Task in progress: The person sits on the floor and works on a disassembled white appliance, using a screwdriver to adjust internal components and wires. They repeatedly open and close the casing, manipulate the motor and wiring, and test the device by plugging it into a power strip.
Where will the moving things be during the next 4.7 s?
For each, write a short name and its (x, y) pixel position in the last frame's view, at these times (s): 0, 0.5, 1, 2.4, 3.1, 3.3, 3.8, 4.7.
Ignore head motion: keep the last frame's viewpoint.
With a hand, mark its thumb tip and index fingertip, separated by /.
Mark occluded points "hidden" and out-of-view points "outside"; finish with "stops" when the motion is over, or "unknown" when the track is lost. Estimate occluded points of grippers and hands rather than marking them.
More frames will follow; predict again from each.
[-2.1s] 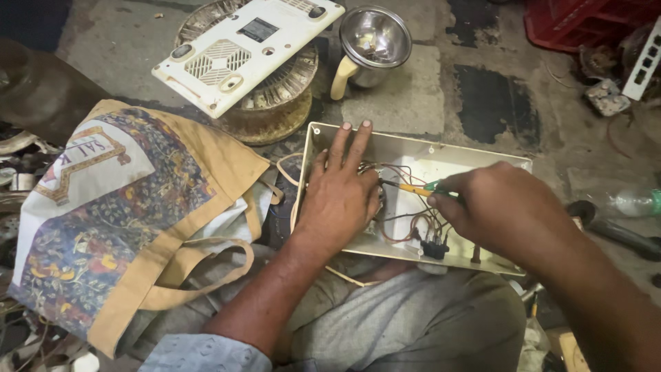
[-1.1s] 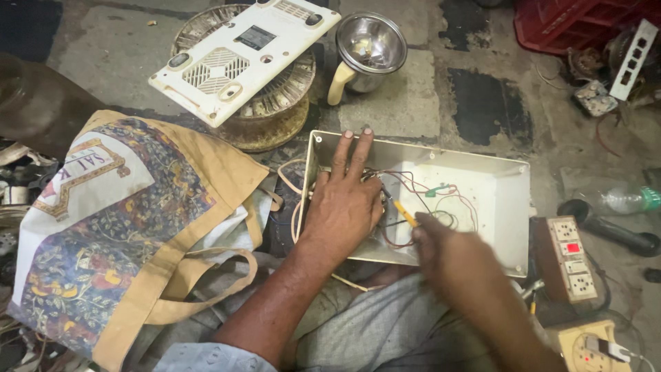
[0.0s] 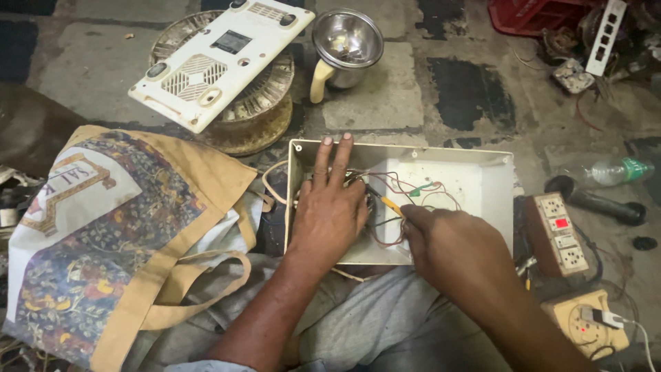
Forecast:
white appliance casing with motor and wiring: (400, 204) (397, 208) (398, 206) (406, 212) (398, 213) (396, 213) (403, 217) (413, 213)
green-handled screwdriver with yellow shaft: (399, 211) (395, 193) (375, 213) (407, 238) (393, 201) (388, 199) (415, 235) (417, 240)
left hand: (361, 204)/(356, 195) (361, 205)/(354, 198) (359, 203)/(352, 200) (365, 210)/(360, 199) (364, 212)/(360, 197) (364, 213)/(359, 198) (365, 218)/(357, 208) (371, 221)/(367, 205)
right hand: (408, 230)/(405, 211) (411, 205)/(406, 201) (390, 260)/(384, 220) (416, 261)/(411, 234) (431, 220)/(424, 212) (434, 203)/(426, 199) (430, 259)/(417, 225) (421, 257)/(411, 228)

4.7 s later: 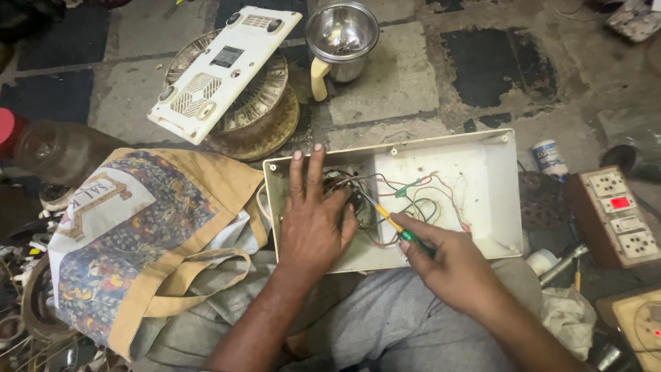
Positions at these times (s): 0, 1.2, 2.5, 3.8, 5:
green-handled screwdriver with yellow shaft: (399, 229) (384, 187) (383, 179) (382, 181) (396, 182)
left hand: (349, 212)/(345, 196) (346, 207)/(341, 187) (346, 204)/(335, 180) (348, 206)/(334, 189) (347, 206)/(334, 191)
right hand: (402, 247)/(393, 217) (366, 191)/(368, 183) (374, 185)/(377, 169) (361, 194)/(360, 174) (391, 185)/(388, 168)

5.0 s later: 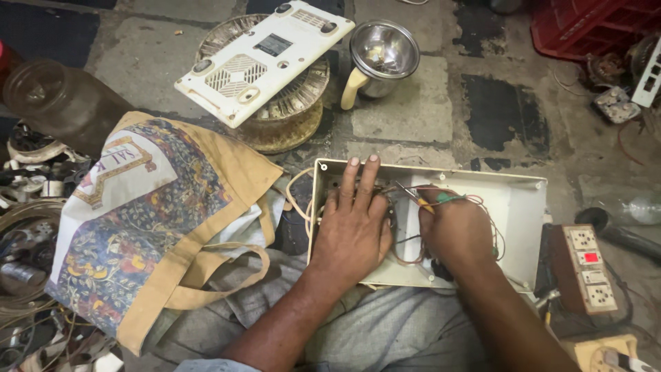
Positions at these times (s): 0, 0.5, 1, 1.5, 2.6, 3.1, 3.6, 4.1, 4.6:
green-handled screwdriver with yellow shaft: (428, 208) (440, 225) (452, 249) (447, 261) (449, 256) (470, 268) stops
left hand: (386, 223)/(376, 206) (388, 225)/(378, 204) (383, 205)/(389, 183) (386, 212)/(383, 218) (398, 186)/(390, 185) (403, 202)/(398, 197) (407, 198)/(405, 190) (407, 194)/(412, 189) (425, 218)/(425, 206)
right hand: (423, 209)/(421, 193) (418, 231)/(427, 241) (439, 268)/(444, 273) (436, 272)/(435, 276) (442, 270)/(437, 271) (459, 247)/(449, 250) stops

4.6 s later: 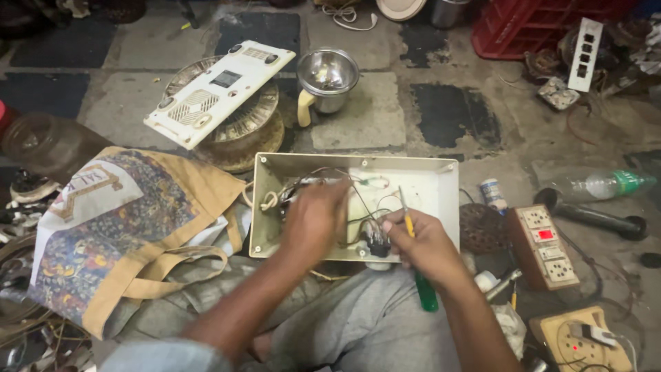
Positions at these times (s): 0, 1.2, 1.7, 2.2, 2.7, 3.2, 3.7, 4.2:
white appliance casing with motor and wiring: (355, 210) (354, 191) (359, 186) (361, 191) (359, 187) (361, 186) (364, 191) (360, 193)
green-handled screwdriver with yellow shaft: (413, 244) (302, 346) stops
left hand: (346, 200)/(348, 192) (311, 234)/(303, 223) (311, 228)/(306, 216) (302, 224)/(299, 214) (303, 223)/(302, 212) (304, 223)/(302, 211) (299, 226)/(296, 215) (292, 223)/(293, 212)
right hand: (384, 227)/(381, 229) (345, 219)/(338, 199) (340, 181)/(342, 171) (345, 185)/(346, 179) (350, 182)/(345, 175) (347, 185)/(345, 173) (346, 187)/(346, 185) (347, 182)/(342, 176)

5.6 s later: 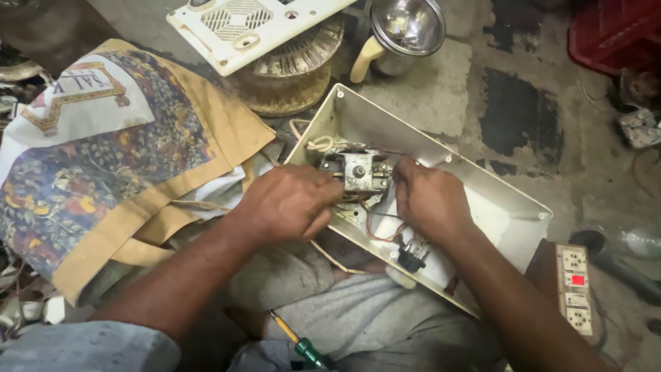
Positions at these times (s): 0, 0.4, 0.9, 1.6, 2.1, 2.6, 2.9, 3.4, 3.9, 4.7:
left hand: (324, 211)/(325, 198) (324, 209)/(325, 197) (324, 207)/(327, 195) (324, 209)/(328, 198) (327, 200)/(329, 190) (328, 200)/(332, 189) (330, 198)/(338, 187) (330, 198)/(342, 186) (343, 143)/(338, 113) (380, 168)/(377, 170)
right hand: (400, 185)/(398, 175) (399, 184)/(395, 172) (383, 179)/(392, 172) (384, 178)/(387, 175) (400, 170)/(399, 164) (398, 169)/(399, 164) (395, 173)/(397, 165) (396, 175)/(397, 162) (381, 226)/(379, 212) (297, 362)/(303, 329)

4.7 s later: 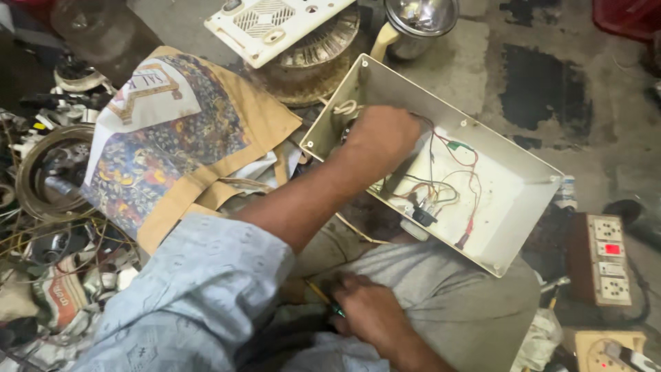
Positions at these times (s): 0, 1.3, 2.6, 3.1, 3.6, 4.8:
white appliance casing with motor and wiring: (432, 165) (439, 167) (429, 156) (427, 150) stops
translucent yellow-handled screwdriver: hidden hidden (448, 140) (450, 140) (453, 139) (464, 139)
left hand: (403, 141)/(400, 143) (366, 107)/(370, 94) (341, 93)/(333, 90) stops
right hand: (335, 323)/(338, 294) (385, 361)/(375, 347) (446, 134)/(449, 133) (393, 141)/(398, 132) (450, 132)/(456, 133) (457, 128)/(467, 128)

